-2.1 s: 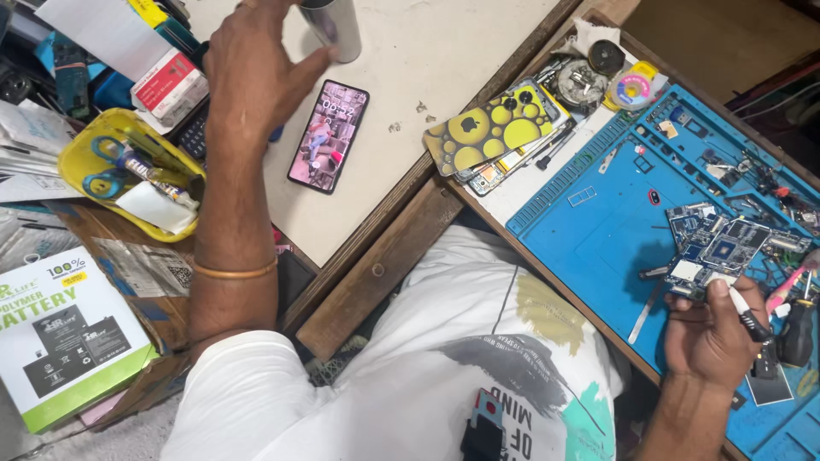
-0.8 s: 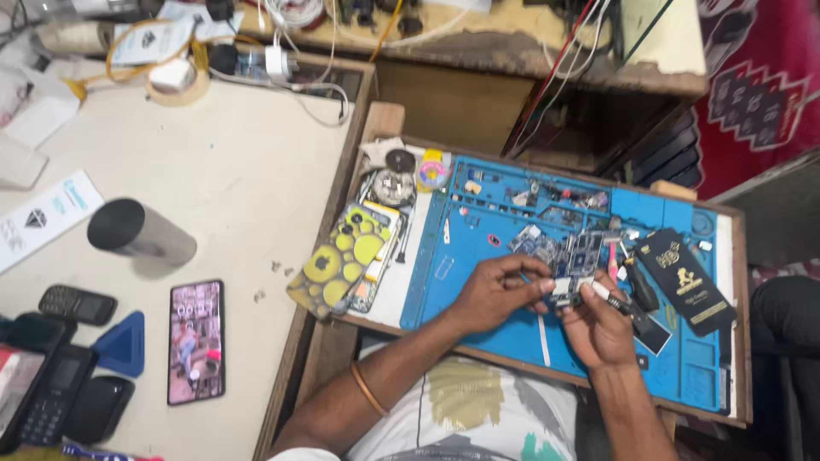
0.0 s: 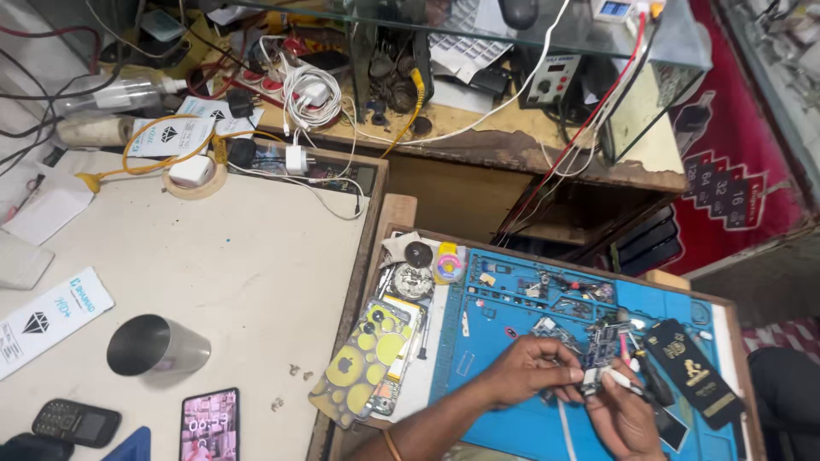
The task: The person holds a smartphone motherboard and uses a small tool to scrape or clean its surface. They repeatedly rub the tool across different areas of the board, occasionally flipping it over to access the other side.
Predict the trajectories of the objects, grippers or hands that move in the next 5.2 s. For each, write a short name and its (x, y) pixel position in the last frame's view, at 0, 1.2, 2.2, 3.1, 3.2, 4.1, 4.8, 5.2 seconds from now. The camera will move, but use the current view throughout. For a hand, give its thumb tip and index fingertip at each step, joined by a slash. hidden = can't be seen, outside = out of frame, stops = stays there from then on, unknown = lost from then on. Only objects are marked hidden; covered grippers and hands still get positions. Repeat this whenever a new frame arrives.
blue smartphone motherboard with silver slots: (601, 353) (608, 349) (589, 360) (588, 362) (588, 363) (788, 418) (807, 423) (816, 391)
small white and black screwdriver: (621, 380) (642, 389) (631, 388) (631, 392) (631, 393) outside outside outside
wooden work tray with blue mat: (551, 371) (551, 371) (551, 371) (551, 371) (551, 371) (560, 359) (558, 357) (569, 362)
left hand: (575, 373)/(579, 372) (578, 363)/(578, 364) (565, 377)/(564, 380) (562, 378)/(562, 380) (560, 375)/(559, 378) (431, 241)/(426, 228) (457, 249)/(433, 248) (492, 258)/(473, 235)
right hand: (609, 377)/(601, 362) (619, 378)/(614, 362) (607, 378)/(596, 366) (606, 380)/(596, 367) (606, 380)/(597, 367) (806, 453)/(805, 443) (818, 449)/(816, 443) outside

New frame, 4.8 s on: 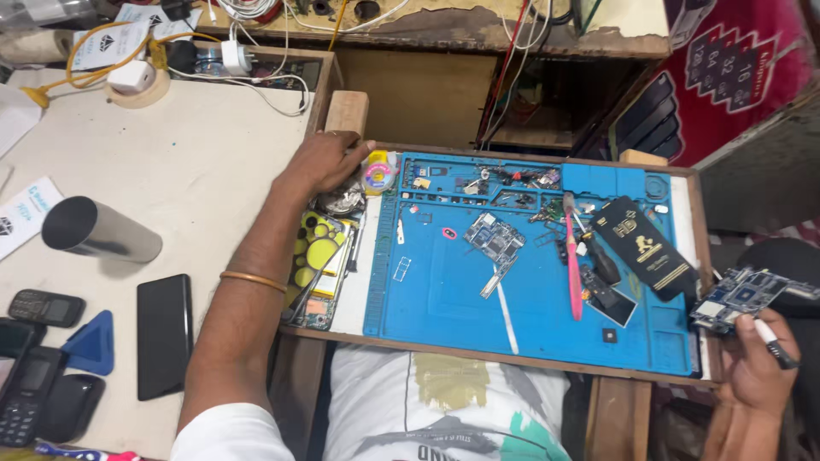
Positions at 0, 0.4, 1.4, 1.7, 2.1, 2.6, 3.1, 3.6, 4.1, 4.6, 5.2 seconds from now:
blue smartphone motherboard with silver slots: (737, 298) (746, 265) (484, 194) (481, 195) (480, 197) (478, 195) (480, 195) (478, 198) (477, 195) (483, 201) (472, 202)
small white and black screwdriver: (769, 338) (786, 314) (525, 213) (521, 214) (526, 217) (526, 217) (526, 218) (542, 221) (566, 214) (571, 211) (563, 215)
left hand: (371, 144)/(354, 147) (404, 150)/(388, 126) (459, 223)/(464, 216) (455, 219)/(461, 216) (448, 217)/(452, 217) (444, 214)/(449, 214) (447, 211)/(454, 211) (442, 205)/(446, 210) (439, 205)/(444, 209) (450, 211)/(451, 216) (434, 199)/(452, 209)
right hand: (742, 322)/(741, 316) (747, 296)/(759, 288) (504, 206)/(494, 196) (499, 206)/(489, 195) (503, 208)/(494, 201) (501, 211)/(493, 202) (500, 210)/(493, 202) (515, 205)/(506, 206) (542, 194)/(540, 190) (548, 190)/(544, 189) (542, 192)/(532, 194)

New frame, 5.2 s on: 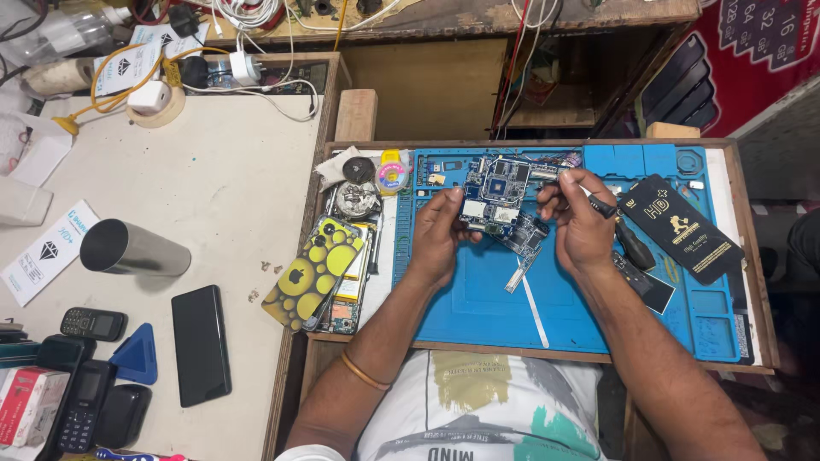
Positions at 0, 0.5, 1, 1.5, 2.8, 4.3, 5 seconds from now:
blue smartphone motherboard with silver slots: (495, 192) (488, 189) (494, 209) (491, 216) (501, 201) (515, 204) (512, 202)
small white and black screwdriver: (591, 199) (588, 201) (582, 203) (571, 203) (551, 209) (556, 210) (561, 209)
left hand: (455, 192)/(474, 201) (449, 188)/(466, 198) (459, 207)/(502, 197) (457, 221)/(506, 208) (468, 198)/(489, 208) (477, 216)/(481, 219) (474, 212)/(483, 213)
right hand: (567, 177)/(557, 179) (563, 180)/(552, 184) (553, 184)/(541, 192) (544, 187)/(536, 200) (526, 200)/(518, 202) (525, 203)/(511, 197) (533, 198)/(517, 198)

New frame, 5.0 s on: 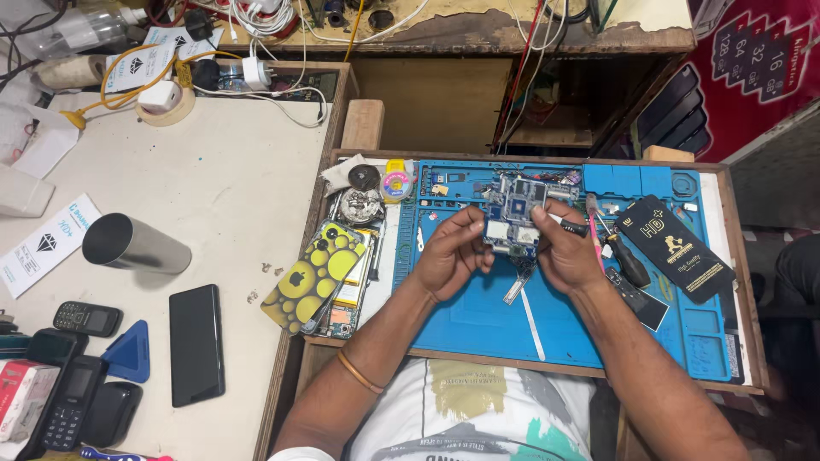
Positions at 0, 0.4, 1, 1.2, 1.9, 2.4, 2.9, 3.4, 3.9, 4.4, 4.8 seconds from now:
blue smartphone motherboard with silver slots: (515, 214) (508, 215) (490, 192) (483, 190) (480, 196) (471, 206) (467, 207) (465, 208) (468, 208) (477, 208) (475, 213)
small white and black screwdriver: (562, 223) (554, 227) (532, 230) (521, 252) (538, 230) (547, 238) (539, 243) (544, 241) (534, 248) (525, 258) (527, 259)
left hand: (477, 222)/(486, 223) (480, 217)/(491, 214) (466, 206)/(476, 194) (462, 204)/(473, 196) (454, 199)/(464, 202) (433, 190)/(481, 191) (432, 190)/(471, 188) (433, 194)/(472, 191) (437, 196)/(472, 191) (447, 202)/(475, 189) (445, 204)/(478, 195)
right hand: (535, 210)/(519, 210) (528, 213)/(518, 221) (520, 229)/(522, 206) (505, 243)/(502, 224) (523, 226)/(519, 210) (525, 227)/(522, 207) (516, 236)/(513, 222) (521, 230)/(518, 215) (513, 240)/(512, 222) (506, 249)/(502, 231) (508, 252)/(502, 234)

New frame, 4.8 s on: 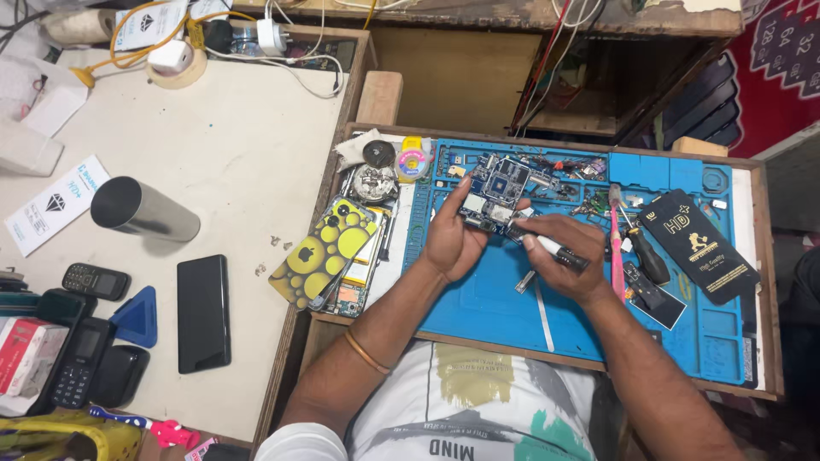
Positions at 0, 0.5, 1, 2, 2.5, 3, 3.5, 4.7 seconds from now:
blue smartphone motherboard with silver slots: (496, 193) (501, 193) (503, 196) (505, 192) (511, 193) (513, 195) (509, 196) (507, 199)
small white and black screwdriver: (547, 245) (536, 244) (548, 230) (556, 233) (567, 230) (565, 234) (566, 230) (551, 229)
left hand: (465, 182)/(500, 174) (470, 179)/(507, 176) (475, 181)/(508, 176) (491, 190)/(511, 164) (495, 194)/(515, 170) (490, 190)/(514, 170) (487, 186)/(513, 169) (474, 178)/(511, 173)
right hand: (527, 236)/(523, 216) (519, 235)/(518, 214) (532, 225)/(535, 202) (541, 223)/(545, 204) (551, 221)/(554, 202) (550, 224)/(552, 204) (550, 221)/(549, 203) (532, 219)/(539, 198)

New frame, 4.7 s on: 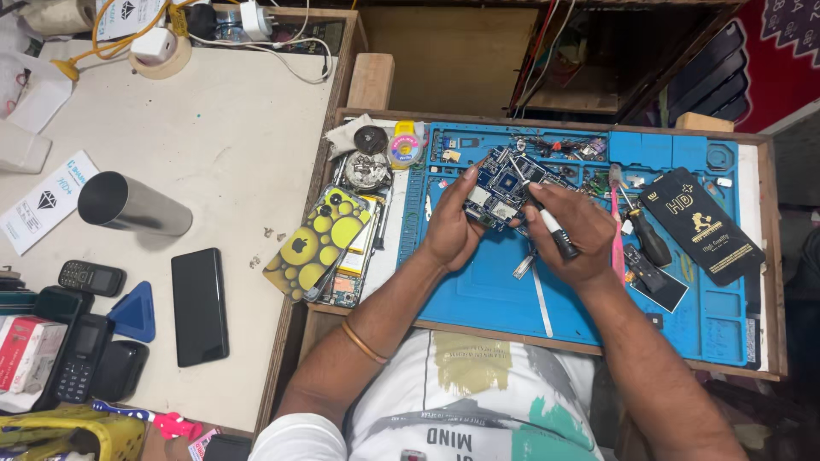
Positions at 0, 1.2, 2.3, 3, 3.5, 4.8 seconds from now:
blue smartphone motherboard with silver slots: (502, 188) (488, 181) (460, 171) (474, 168) (483, 171) (483, 179)
small white and black screwdriver: (547, 219) (535, 230) (598, 206) (537, 228) (532, 232) (543, 218)
left hand: (469, 168)/(507, 161) (453, 162)/(489, 154) (422, 159)/(460, 147) (442, 159)/(486, 152) (448, 160)/(494, 156) (453, 161)/(484, 160)
right hand: (528, 209)/(535, 187) (521, 217)/(523, 198) (581, 192)/(575, 184) (519, 223)/(518, 203) (513, 228)/(511, 211) (524, 215)/(526, 194)

